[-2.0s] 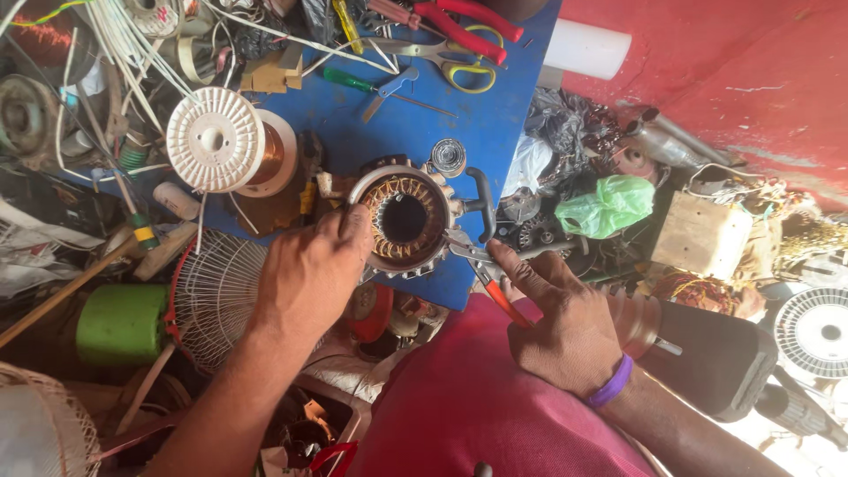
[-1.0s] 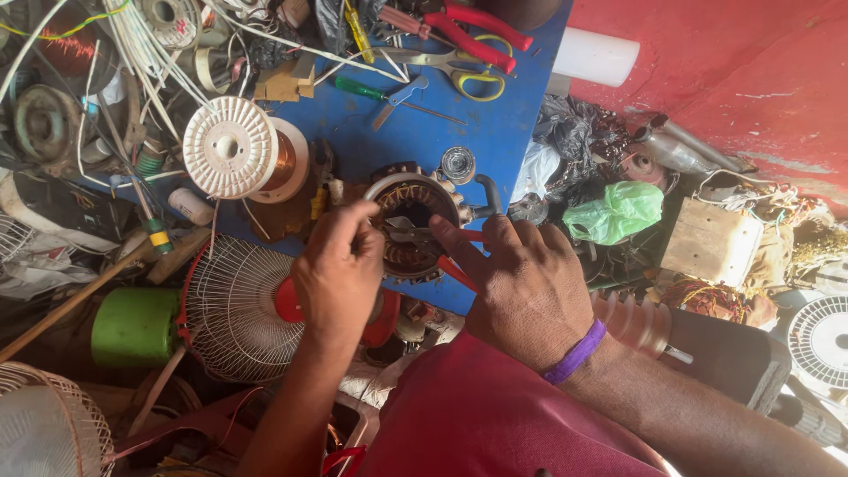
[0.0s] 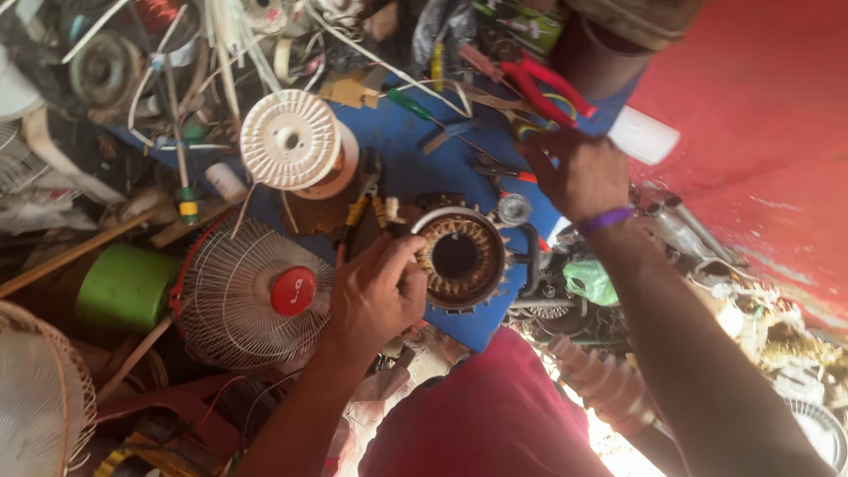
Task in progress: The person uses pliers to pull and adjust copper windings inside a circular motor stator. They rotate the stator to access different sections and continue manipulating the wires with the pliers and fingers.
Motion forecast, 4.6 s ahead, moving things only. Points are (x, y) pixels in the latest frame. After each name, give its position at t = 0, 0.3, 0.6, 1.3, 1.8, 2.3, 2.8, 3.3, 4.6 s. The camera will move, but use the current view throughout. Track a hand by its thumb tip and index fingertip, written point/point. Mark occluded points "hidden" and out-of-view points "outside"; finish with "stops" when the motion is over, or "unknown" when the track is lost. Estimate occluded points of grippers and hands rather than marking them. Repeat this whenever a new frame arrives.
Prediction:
motor stator with copper windings: (456, 257) (452, 256) (447, 257) (443, 248) (434, 249) (439, 248) (448, 243) (444, 244) (460, 249)
small flat metal strip: (454, 130) (453, 133) (483, 102) (460, 179) (445, 232) (455, 233) (463, 235) (458, 233) hidden
left hand: (405, 261)/(416, 238) (402, 261)/(413, 239) (401, 260)/(409, 242) (404, 257)/(407, 241) (400, 257)/(404, 247) (402, 250)/(385, 226) (418, 257)/(393, 233) (418, 258)/(393, 231) (416, 258)/(424, 242)
right hand: (523, 161)/(526, 146) (455, 147)/(445, 124) (477, 131)/(482, 96) (439, 244)/(447, 233) (437, 244)/(448, 245) (426, 253)/(442, 259) (419, 256)/(432, 267) (416, 257)/(428, 270) (447, 264)/(448, 254)

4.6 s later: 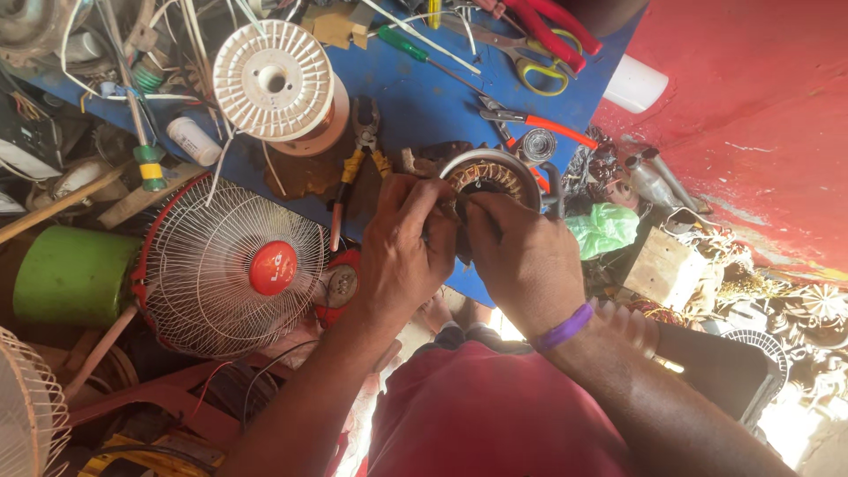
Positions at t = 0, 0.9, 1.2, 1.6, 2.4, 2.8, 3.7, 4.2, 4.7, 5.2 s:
motor stator with copper windings: (488, 195) (480, 196) (480, 196) (480, 197) (485, 195) (489, 206) (508, 203) (498, 210) (517, 211) (513, 204)
small flat metal strip: hidden hidden hidden hidden hidden (542, 176) (609, 210) hidden hidden hidden
left hand: (438, 209)/(448, 189) (433, 212)/(404, 176) (435, 212)/(408, 180) (434, 209)/(424, 184) (446, 217)/(446, 190) (432, 223)/(436, 202) (449, 197)/(460, 174) (458, 208)/(442, 208) (466, 202)/(459, 177) (466, 194)/(469, 179)
right hand: (475, 212)/(471, 202) (459, 213)/(462, 225) (463, 208)/(465, 214) (464, 206)/(466, 211) (486, 200)/(481, 197) (560, 186)/(536, 199) (626, 215)/(602, 228) (609, 123)/(592, 125) (592, 85)/(577, 65) (620, 115)/(597, 122)

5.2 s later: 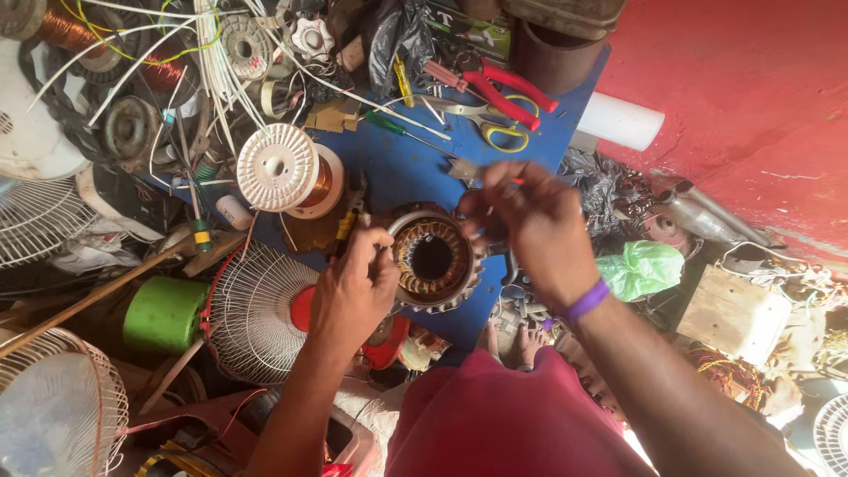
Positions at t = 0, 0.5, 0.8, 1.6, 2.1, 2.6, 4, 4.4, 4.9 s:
motor stator with copper windings: (431, 258) (405, 257) (397, 261) (399, 257) (402, 258) (400, 256) (390, 266) (400, 263) (399, 253)
orange-handled cutting pliers: (488, 182) (488, 182) (488, 182) (488, 182) (488, 182) (488, 182) (488, 182) (488, 182) (538, 223)
left hand: (389, 251)/(385, 239) (373, 263)/(352, 250) (365, 266)/(349, 259) (371, 267)/(354, 265) (374, 268)/(354, 271) (373, 270)/(352, 275) (357, 281)/(343, 268) (359, 294)/(343, 262) (368, 340)/(333, 234)
right hand: (496, 181)/(486, 186) (404, 250)/(411, 238) (384, 255)/(388, 245) (375, 265)/(383, 269) (377, 268)/(384, 275) (376, 267)/(382, 272) (444, 137)/(447, 111) (487, 260)/(495, 188) (523, 259)/(541, 215)

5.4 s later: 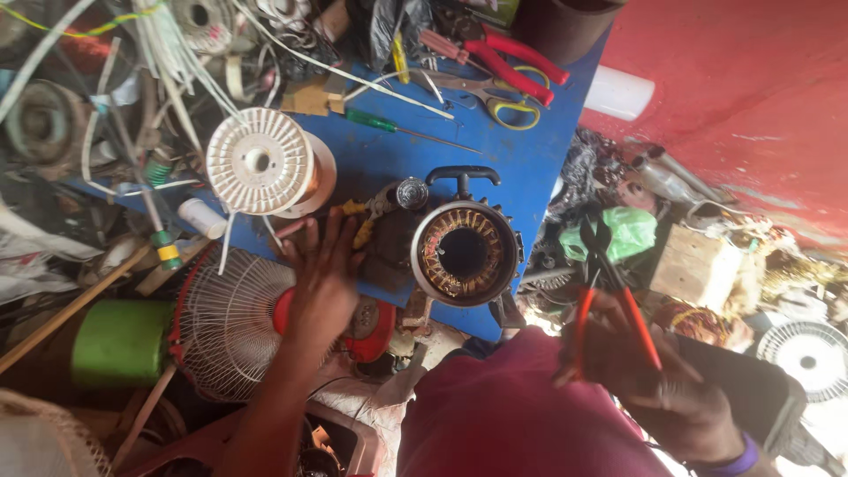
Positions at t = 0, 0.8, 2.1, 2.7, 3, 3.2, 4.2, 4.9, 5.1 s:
motor stator with copper windings: (462, 252) (474, 222) (504, 219) stops
orange-handled cutting pliers: (607, 289) (628, 200) (601, 287) (599, 278) (598, 272) (600, 270) (621, 278) (614, 279) (616, 274)
pliers with yellow-taped pink handles: (358, 219) (377, 195) stops
left hand: (362, 256)/(350, 220) (406, 223)/(391, 206) (548, 263)/(499, 250) (548, 250)/(500, 250) (549, 248)/(507, 247) (554, 261)/(510, 253) (550, 261)/(508, 246) (552, 267)/(505, 247) (541, 266)/(510, 242)
right hand: (641, 394)/(581, 306) (652, 310)/(588, 194) (683, 334)/(673, 259) (680, 322)/(675, 265) (689, 306)/(639, 243) (691, 300)/(635, 245) (721, 331)/(689, 266) (705, 316)/(666, 262) (688, 318)/(650, 253)

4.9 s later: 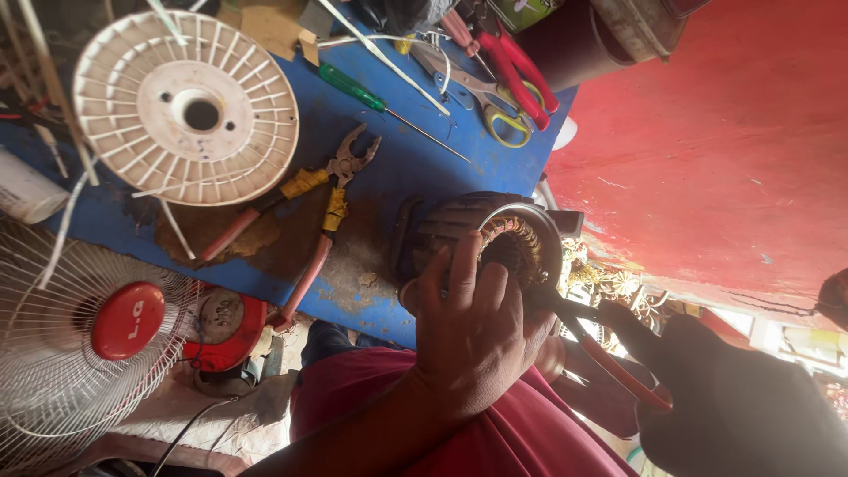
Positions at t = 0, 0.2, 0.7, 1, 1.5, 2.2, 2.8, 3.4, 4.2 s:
motor stator with copper windings: (493, 252) (496, 254) (520, 259) (518, 255) (532, 260) (521, 247) (532, 245) (534, 261) (562, 276)
orange-handled cutting pliers: (594, 337) (594, 331) (598, 343) (602, 347) (602, 344) (573, 332) (578, 338) (576, 346) (664, 367)
left hand: (549, 323)/(502, 294) (548, 326)/(513, 293) (532, 312)/(531, 272) (531, 302)/(521, 299) (550, 289)/(539, 281) (537, 282)/(543, 260) (540, 252)/(551, 230) (542, 255)/(552, 237) (564, 284)/(570, 270)
right hand: (663, 378)/(632, 321) (645, 376)/(618, 310) (610, 398)/(614, 320) (639, 403)/(630, 318) (653, 396)/(619, 321) (645, 404)/(610, 318) (657, 405)/(629, 340) (636, 415)/(604, 329) (651, 426)/(684, 339)

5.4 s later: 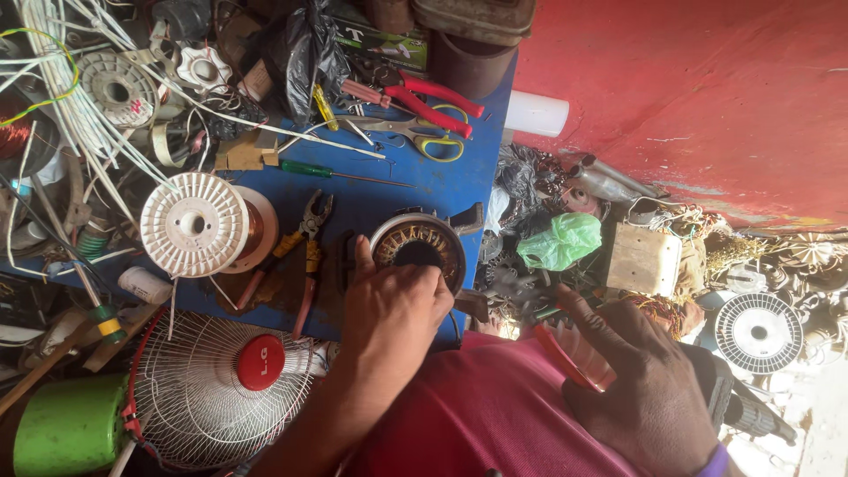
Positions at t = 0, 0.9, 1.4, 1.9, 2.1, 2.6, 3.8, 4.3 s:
orange-handled cutting pliers: (559, 329) (496, 322) (493, 315) (481, 311) (497, 324) (590, 330) (602, 343) (601, 337)
left hand: (444, 283)/(431, 291) (435, 308)/(429, 284) (432, 303)/(424, 279) (425, 302)/(419, 275) (420, 303)/(424, 274) (431, 281)/(426, 283) (429, 270)/(423, 275) (428, 275)/(417, 279)
right hand: (564, 388)/(562, 282) (552, 357)/(493, 296) (546, 366)/(491, 295) (536, 339)/(485, 291) (556, 369)/(508, 301) (613, 395)/(609, 317) (630, 416)/(628, 329) (632, 400)/(619, 344)

